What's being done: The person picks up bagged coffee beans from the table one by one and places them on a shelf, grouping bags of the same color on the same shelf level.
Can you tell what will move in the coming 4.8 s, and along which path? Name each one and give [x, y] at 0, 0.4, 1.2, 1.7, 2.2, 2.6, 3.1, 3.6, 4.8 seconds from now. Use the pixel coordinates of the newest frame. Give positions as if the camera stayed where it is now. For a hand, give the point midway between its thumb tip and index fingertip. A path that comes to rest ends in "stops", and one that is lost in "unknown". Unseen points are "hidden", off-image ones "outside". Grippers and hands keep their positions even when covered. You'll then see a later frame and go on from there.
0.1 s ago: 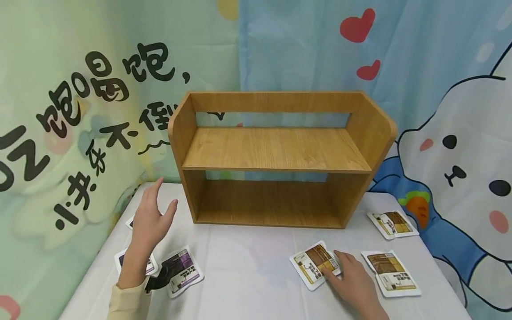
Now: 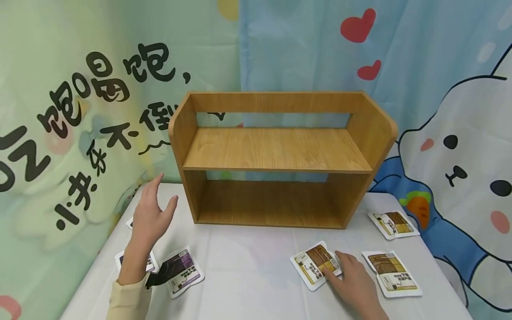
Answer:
yellow and white coffee bag: [316, 265] [316, 265] [315, 259] [307, 257] [299, 248] [290, 227] [266, 188] [250, 152] [225, 138]
left hand: [192, 183] [190, 146] [203, 120] stops
right hand: [341, 254] [341, 253] [329, 249] [319, 245] [310, 236] [301, 218] [281, 180] [267, 145] [243, 130]

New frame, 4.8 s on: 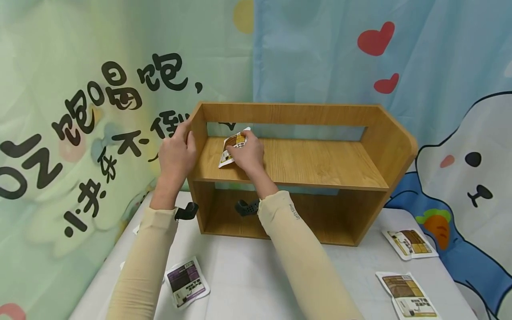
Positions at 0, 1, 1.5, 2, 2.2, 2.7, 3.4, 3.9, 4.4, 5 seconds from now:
right hand: [253, 140] [252, 148] [252, 149] [259, 148] [267, 155] [313, 186] [396, 236] [430, 275] [411, 277] [401, 277]

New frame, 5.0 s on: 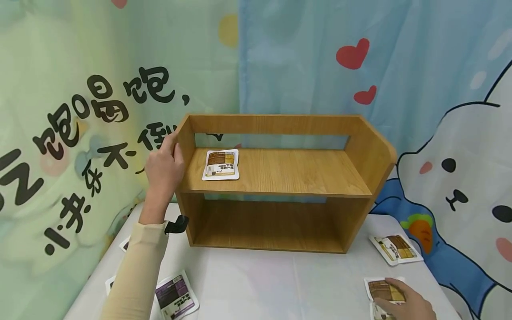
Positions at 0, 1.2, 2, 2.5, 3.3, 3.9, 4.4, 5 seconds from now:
yellow and white coffee bag: [388, 300] [322, 197] [286, 149] [273, 152] [271, 159] [272, 162] stops
right hand: [387, 281] [332, 182] [298, 141] [287, 143] [283, 151] [285, 155] [287, 155] [328, 162]

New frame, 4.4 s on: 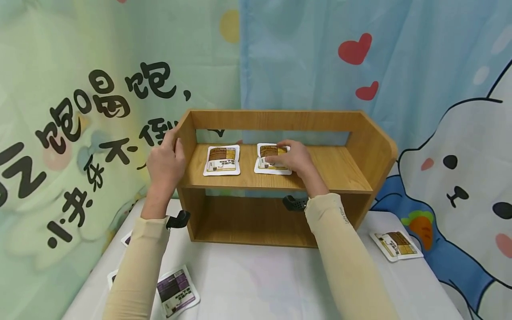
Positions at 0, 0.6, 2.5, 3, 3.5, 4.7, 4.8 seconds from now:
yellow and white coffee bag: [396, 245] [396, 245] hidden [395, 245] [396, 245] [402, 211] [399, 198]
right hand: [288, 151] [330, 158] unknown

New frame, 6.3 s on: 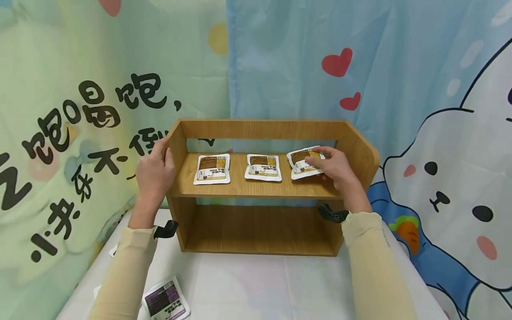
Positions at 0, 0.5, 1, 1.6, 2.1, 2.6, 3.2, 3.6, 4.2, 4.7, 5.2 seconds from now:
purple and white coffee bag: [166, 302] [166, 302] [166, 302] [166, 302] [166, 302] [166, 302] [166, 302] [166, 302] [172, 291] [185, 281] [197, 262]
left hand: [191, 143] [192, 144] [191, 145] [192, 144] [192, 144] [187, 151] [181, 242] [181, 275] [194, 277] [209, 267] [221, 250]
right hand: [322, 154] [323, 160] [327, 164] [326, 164] [353, 150] [371, 149] stops

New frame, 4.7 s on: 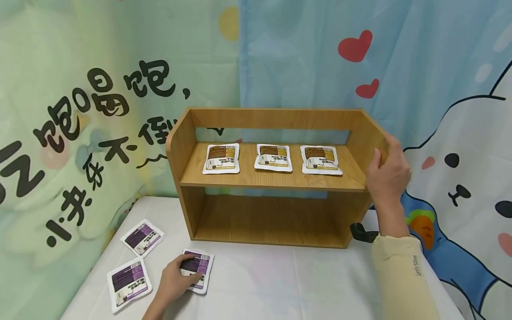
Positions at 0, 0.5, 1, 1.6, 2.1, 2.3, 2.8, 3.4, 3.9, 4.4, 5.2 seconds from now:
purple and white coffee bag: [195, 270] [207, 252] [219, 226] [225, 211] stops
purple and white coffee bag: [130, 284] [130, 284] [130, 284] [130, 284] [130, 284] [130, 284] [130, 284] [130, 284] [130, 284] [130, 280] [153, 270]
left hand: [218, 257] [230, 241] [241, 218] [246, 204] [246, 206] [245, 207] [243, 207] [231, 228] [170, 256] [152, 271] [180, 261]

